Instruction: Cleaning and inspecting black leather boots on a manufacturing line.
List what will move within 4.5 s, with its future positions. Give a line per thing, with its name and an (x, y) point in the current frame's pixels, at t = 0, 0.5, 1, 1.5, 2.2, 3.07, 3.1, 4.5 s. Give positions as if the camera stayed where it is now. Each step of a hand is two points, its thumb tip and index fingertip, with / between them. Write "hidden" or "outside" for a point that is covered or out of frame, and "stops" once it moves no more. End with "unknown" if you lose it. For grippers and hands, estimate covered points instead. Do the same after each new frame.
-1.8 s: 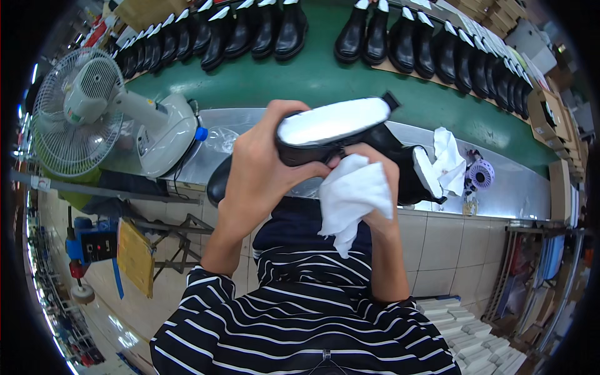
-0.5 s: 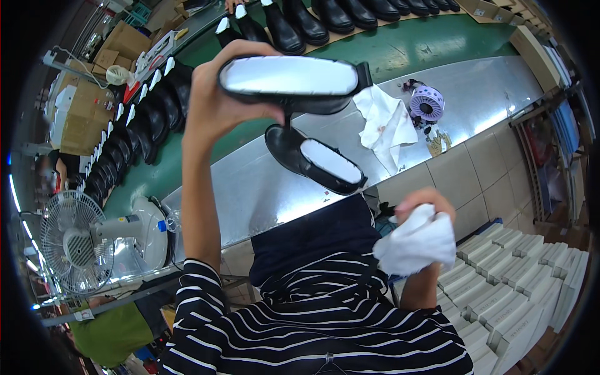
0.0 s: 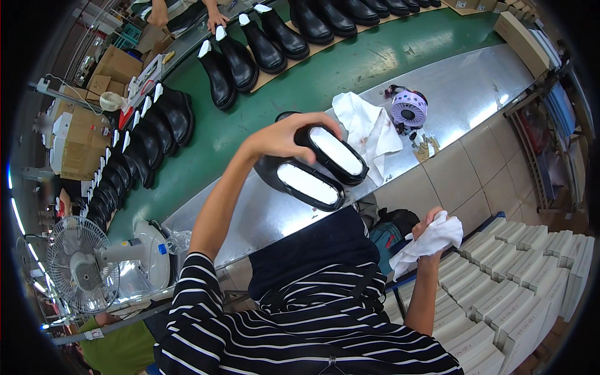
black leather ankle boot: (326, 150) (312, 134) (221, 70) (177, 70) (192, 69) (191, 64) (188, 64) (206, 54)
black leather ankle boot: (295, 180) (307, 193) (201, 117) (159, 93) (174, 86) (176, 81) (173, 82) (191, 64)
white wiping cloth: (429, 241) (417, 224) (360, 172) (253, 159) (249, 170) (249, 174) (247, 173) (255, 164)
left hand: (318, 170)/(336, 136) (311, 194)/(321, 176) (168, 57)/(162, 74) (156, 47)/(144, 57) (174, 47)/(161, 49) (174, 43)/(162, 47) (172, 43)/(160, 47) (161, 54)/(154, 58)
right hand: (443, 213)/(429, 222) (427, 197)/(419, 203) (348, 149)/(349, 145) (235, 151)/(231, 153) (241, 164)/(227, 161) (237, 167)/(228, 166) (236, 167)/(228, 166) (233, 157)/(232, 161)

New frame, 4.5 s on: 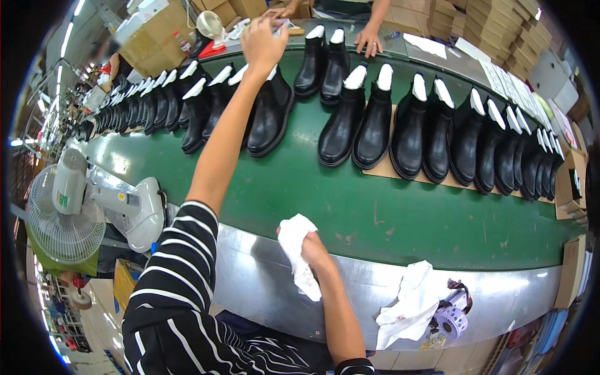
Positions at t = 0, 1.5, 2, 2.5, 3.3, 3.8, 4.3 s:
black leather ankle boot: (271, 114) (231, 252) (248, 300) (215, 333) (216, 342) stops
black leather ankle boot: hidden (191, 224) (213, 271) (221, 264) stops
white wiping cloth: (298, 251) (350, 243) (324, 323) (227, 365) (223, 373) stops
left hand: (288, 30)/(277, 28) (220, 238)/(177, 198) (245, 298)/(240, 274) (205, 341)/(197, 315) (209, 344)/(202, 319) stops
right hand: (283, 227)/(278, 227) (360, 210)/(343, 217) (317, 295)/(315, 283) (231, 357)/(204, 332) (227, 368)/(210, 342) (226, 365)/(209, 340) (229, 366)/(215, 339)

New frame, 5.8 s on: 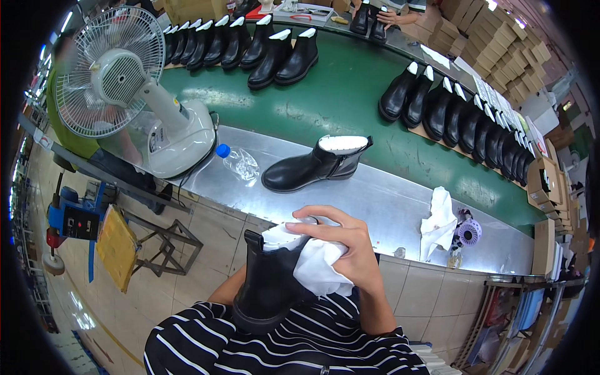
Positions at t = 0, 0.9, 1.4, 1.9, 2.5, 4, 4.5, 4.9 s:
black leather ankle boot: (272, 279) (288, 257) (292, 259) (293, 264) (291, 270) (354, 206) (350, 213) (350, 213)
white wiping cloth: (322, 267) (354, 279) (333, 289) (330, 290) (330, 285) (434, 305) (428, 280) (387, 248)
left hand: (290, 255)/(317, 257) (307, 274)/(322, 231) (293, 255)/(311, 239) (283, 249)/(307, 239) (274, 240)/(312, 239) (398, 207)/(385, 185) (344, 171)/(322, 134) (336, 171)/(311, 139)
right hand: (312, 259)/(290, 226) (334, 277)/(313, 251) (321, 286)/(312, 269) (321, 283)/(314, 272) (317, 285)/(307, 273) (449, 289)/(447, 285) (443, 266)/(431, 267) (372, 215)/(407, 169)

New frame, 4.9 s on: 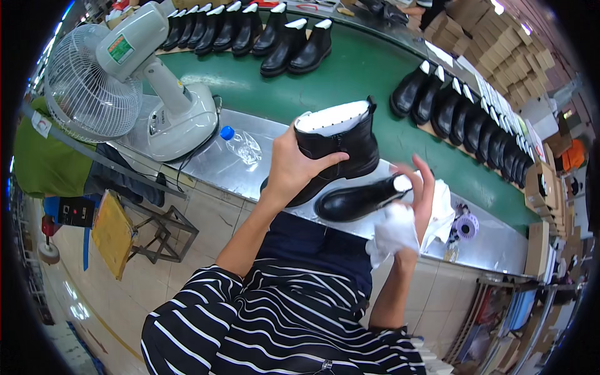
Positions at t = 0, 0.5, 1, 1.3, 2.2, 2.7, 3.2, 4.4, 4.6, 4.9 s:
black leather ankle boot: (328, 155) (303, 188) (292, 171) (294, 171) (305, 170) (370, 187) (369, 192) (365, 185) (354, 184) (348, 174)
white wiping cloth: (394, 234) (435, 278) (389, 278) (387, 274) (389, 265) (394, 246) (390, 230) (376, 231) (396, 229) (379, 246)
left hand: (345, 156)/(320, 124) (305, 252)/(320, 255) (295, 262)/(318, 266) (292, 256)/(317, 262) (304, 238)/(327, 247) (373, 208)/(357, 150) (367, 211)/(357, 164) (372, 202)/(363, 163) (364, 203)/(354, 163) (368, 211)/(367, 163)
right hand: (381, 202)/(415, 158) (392, 249)/(392, 201) (378, 282)/(348, 251) (379, 277)/(344, 251) (388, 268)/(358, 245) (386, 221)/(442, 154) (376, 205)/(432, 151) (371, 200)/(432, 147) (388, 207)/(438, 159) (366, 237)/(371, 208)

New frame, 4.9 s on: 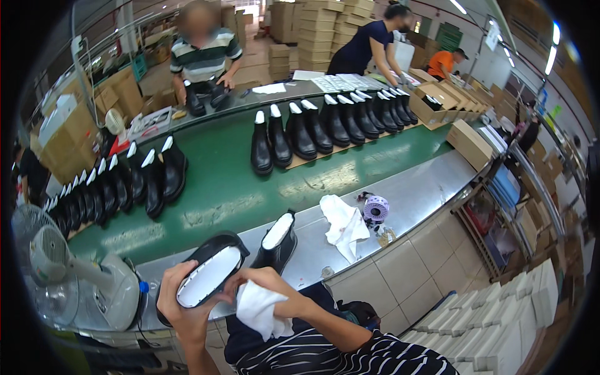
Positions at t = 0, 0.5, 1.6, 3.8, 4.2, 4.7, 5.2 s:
black leather ankle boot: (277, 246) (277, 246) (277, 246) (277, 246) (277, 246) (249, 223) (214, 220)
black leather ankle boot: (208, 274) (206, 282) (219, 326) (240, 233) (253, 217) (221, 236) (185, 234)
white wiping cloth: (261, 309) (244, 316) (257, 347) (369, 295) (348, 290) (322, 286) (306, 279)
left hand: (230, 293)/(193, 267) (217, 293)/(190, 271) (229, 338)/(204, 315) (251, 227)/(230, 212) (282, 238)/(260, 229) (232, 203)/(212, 204) (192, 208)/(175, 211)
right hand: (243, 311)/(231, 289) (232, 312)/(227, 291) (251, 336)/(234, 330) (367, 276)/(371, 269) (349, 269)/(344, 267) (321, 265)/(317, 260) (304, 262)/(296, 254)

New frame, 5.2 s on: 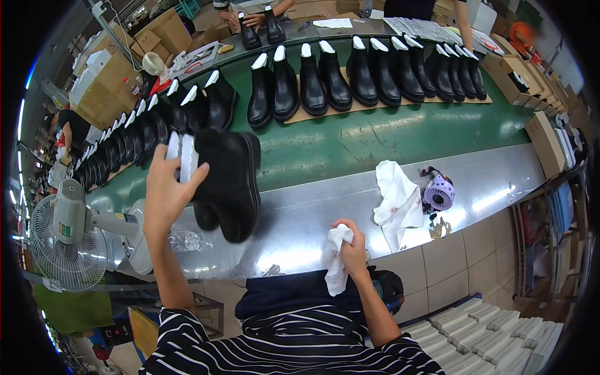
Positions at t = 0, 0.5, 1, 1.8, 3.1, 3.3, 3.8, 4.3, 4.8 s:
black leather ankle boot: (232, 183) (261, 241) (259, 240) (259, 240) (259, 240) (259, 240) (259, 240) (258, 244) (253, 235)
black leather ankle boot: (204, 192) (237, 215) (231, 230) (231, 230) (231, 230) (231, 230) (231, 230) (228, 230) (223, 225)
white wiping cloth: (337, 258) (337, 257) (291, 295) (276, 294) (293, 304) (286, 309) (328, 282) (322, 262) (312, 262)
left hand: (205, 170)/(187, 170) (256, 221)/(238, 211) (292, 310)/(284, 285) (273, 291)/(266, 279) (300, 310)/(299, 304) (295, 302)/(291, 299) (242, 288)/(238, 282) (276, 240)/(249, 219) (254, 227)/(233, 211)
right hand: (340, 237)/(333, 226) (338, 236)/(338, 222) (287, 283)/(289, 261) (279, 287)/(273, 273) (281, 282)/(275, 273) (287, 291)/(271, 298) (364, 243)/(360, 245) (345, 233)/(333, 236) (324, 236)/(319, 236)

